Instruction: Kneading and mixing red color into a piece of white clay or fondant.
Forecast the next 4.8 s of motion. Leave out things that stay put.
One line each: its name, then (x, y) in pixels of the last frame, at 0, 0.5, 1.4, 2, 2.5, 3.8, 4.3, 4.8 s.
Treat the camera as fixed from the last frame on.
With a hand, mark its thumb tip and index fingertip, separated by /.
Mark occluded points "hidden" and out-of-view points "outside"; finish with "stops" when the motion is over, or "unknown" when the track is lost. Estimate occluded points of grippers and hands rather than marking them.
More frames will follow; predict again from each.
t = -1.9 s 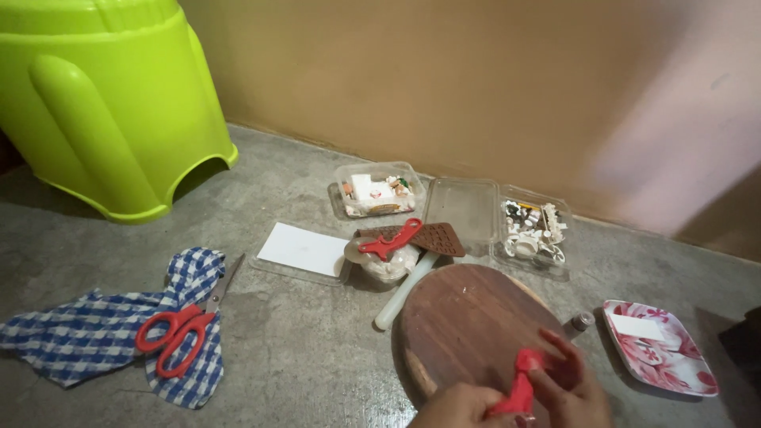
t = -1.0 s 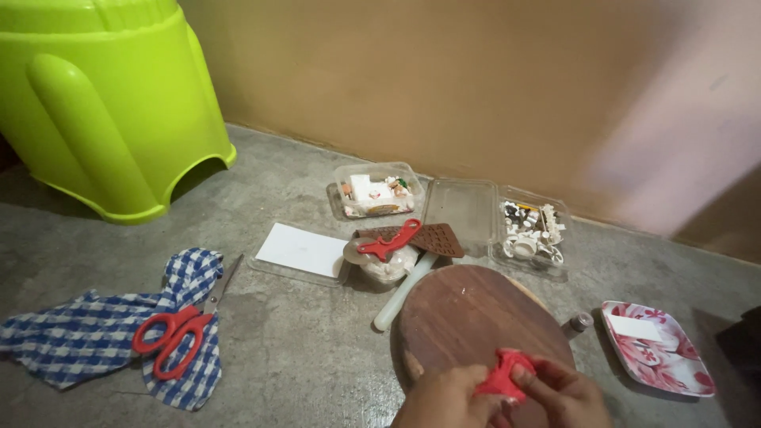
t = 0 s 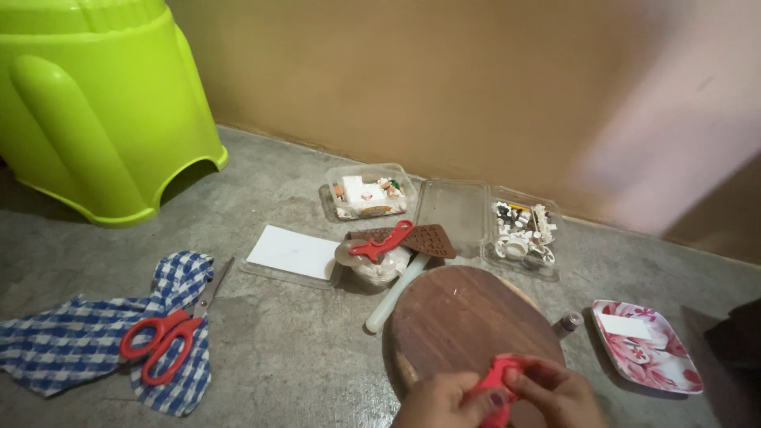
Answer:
red clay lump: (496, 383) (478, 383) (528, 382) (462, 385) (469, 358) (516, 389) (475, 373) (507, 388)
left hand: (502, 395)/(488, 400) (466, 361)/(490, 377) (496, 387)/(498, 370) (478, 403)/(453, 390) (424, 338)/(433, 354) (494, 424)/(493, 417) (492, 381)/(491, 389) (513, 412)/(494, 396)
right hand: (512, 377)/(507, 362) (488, 396)/(484, 340) (550, 346)/(538, 341) (478, 409)/(478, 368) (520, 367)/(514, 364) (520, 359)/(515, 350) (483, 397)/(487, 360) (521, 366)/(516, 356)

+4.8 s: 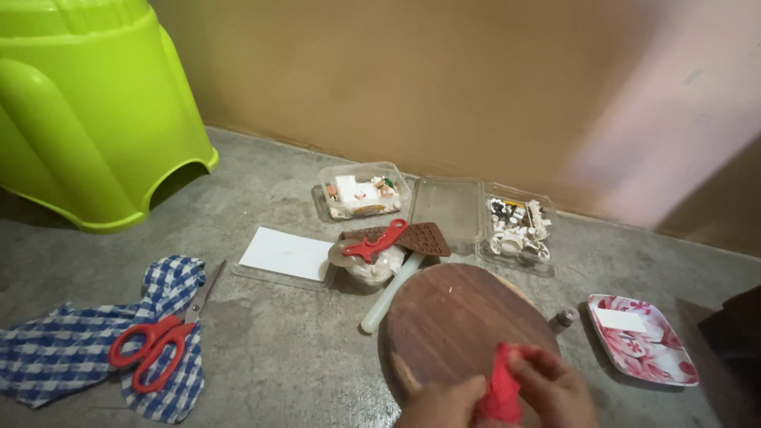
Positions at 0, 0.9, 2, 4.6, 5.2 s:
red clay lump: (501, 388) (533, 347) (468, 350) hidden hidden
left hand: (505, 413)/(487, 397) (416, 317)/(409, 327) (409, 326)/(424, 338) (508, 420)/(515, 404) (527, 381)/(552, 390)
right hand: (514, 365)/(510, 356) (545, 355)/(539, 340) (534, 341)/(505, 346) (503, 344)/(516, 275) (511, 330)/(537, 271)

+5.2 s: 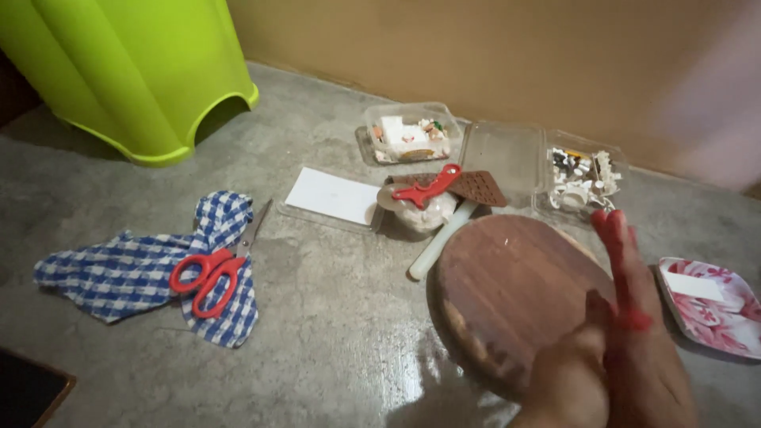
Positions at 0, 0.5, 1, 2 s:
left hand: (591, 337)/(615, 348) (578, 294)/(620, 303) (576, 303)/(632, 294) (596, 306)/(642, 324)
right hand: (589, 281)/(621, 218) (668, 314)/(634, 216) (673, 236)/(639, 212) (654, 282)/(667, 209)

